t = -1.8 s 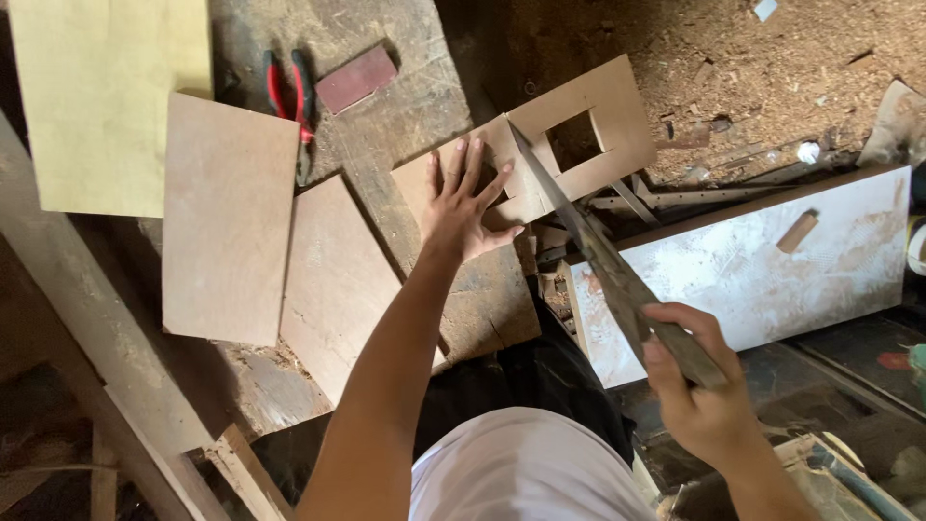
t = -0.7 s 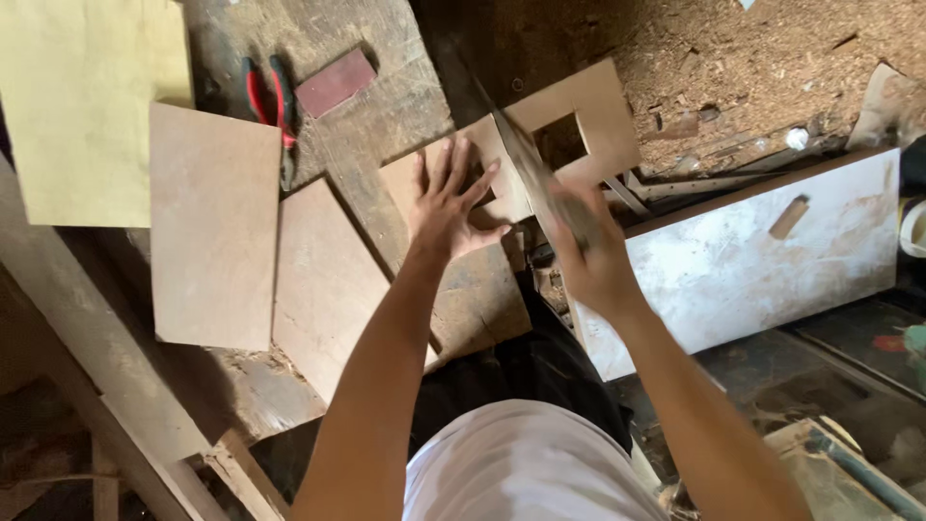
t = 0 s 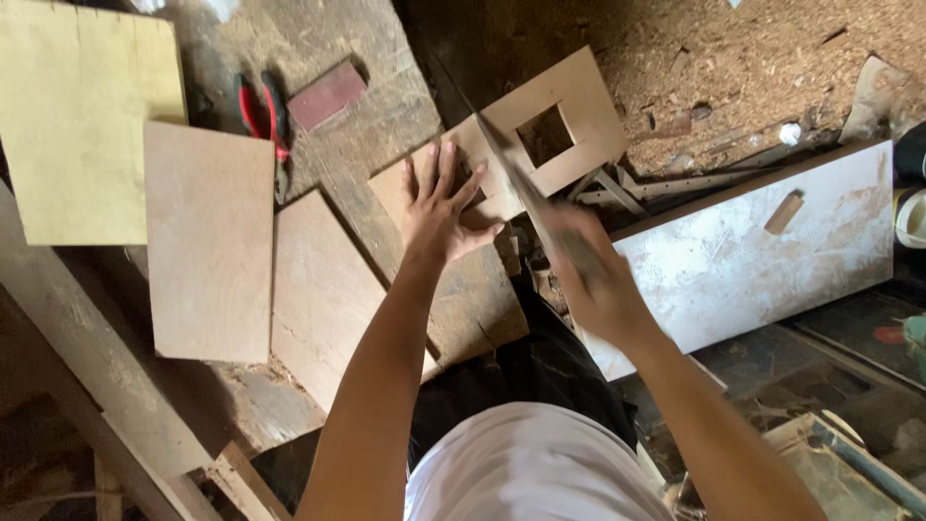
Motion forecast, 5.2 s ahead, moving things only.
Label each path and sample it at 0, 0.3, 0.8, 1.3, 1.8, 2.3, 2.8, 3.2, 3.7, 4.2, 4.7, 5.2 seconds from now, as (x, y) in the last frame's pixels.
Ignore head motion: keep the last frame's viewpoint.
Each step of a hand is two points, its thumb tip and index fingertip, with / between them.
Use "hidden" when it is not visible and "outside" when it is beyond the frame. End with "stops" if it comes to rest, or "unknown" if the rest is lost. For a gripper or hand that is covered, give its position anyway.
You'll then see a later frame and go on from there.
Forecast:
hand saw with wooden handle: (530, 194) (552, 218) (576, 255) (529, 183) (507, 134) (561, 224) (578, 262) (510, 132) (553, 215) (586, 258) (543, 183) (509, 139)
right hand: (562, 259)/(557, 229) (586, 280)/(580, 252) (612, 328)/(610, 295) (553, 244)/(551, 211) (528, 192)/(526, 162) (593, 289)/(592, 259) (608, 347)/(609, 317) (529, 182)/(525, 159) (579, 277)/(578, 247) (622, 347)/(625, 311) (558, 227)/(550, 194) (520, 189)/(517, 163)

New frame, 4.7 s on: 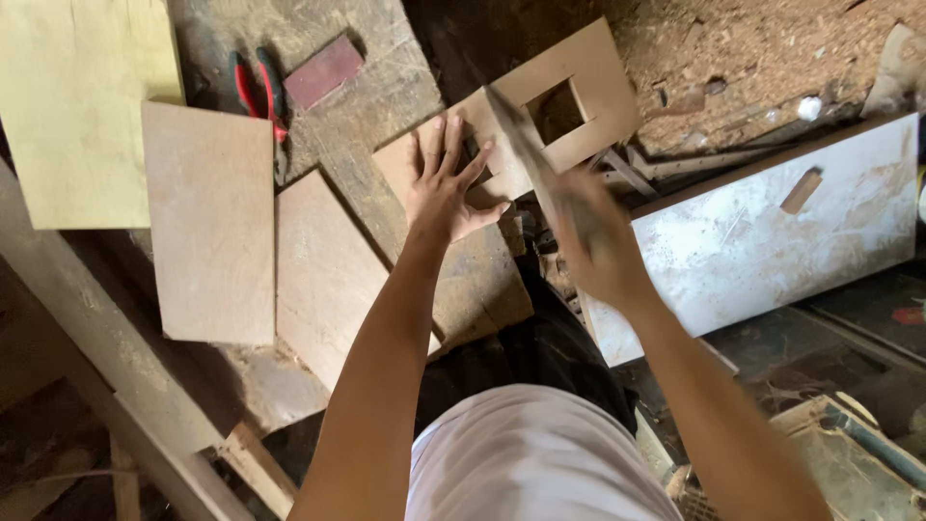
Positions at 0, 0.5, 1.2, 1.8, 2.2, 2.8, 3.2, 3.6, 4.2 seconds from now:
hand saw with wooden handle: (538, 168) (502, 124) (510, 125) (508, 110) (592, 228) (582, 233) (497, 93) (586, 231) (584, 225)
right hand: (555, 212)/(545, 179) (516, 175)/(511, 149) (520, 185)/(518, 151) (528, 162)/(519, 133) (627, 317)/(621, 276) (609, 312)/(603, 267) (514, 142)/(505, 114) (625, 324)/(621, 279) (620, 315)/(617, 277)

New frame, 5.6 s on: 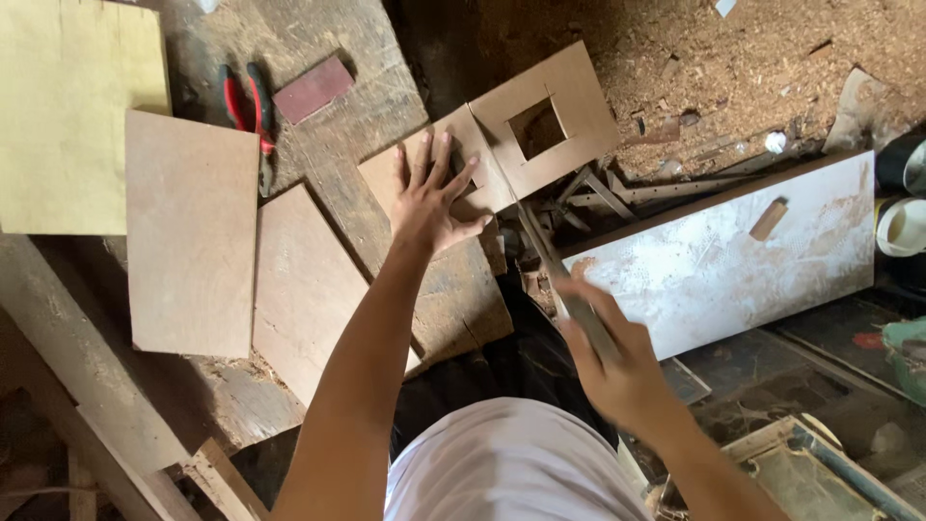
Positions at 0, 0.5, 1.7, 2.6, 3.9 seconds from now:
hand saw with wooden handle: (547, 255) (490, 141) (503, 145) (515, 183) (512, 145)
right hand: (562, 318)/(559, 278) (491, 186)/(487, 151) (518, 194)/(510, 159) (526, 235)/(517, 195) (533, 201)/(525, 159)

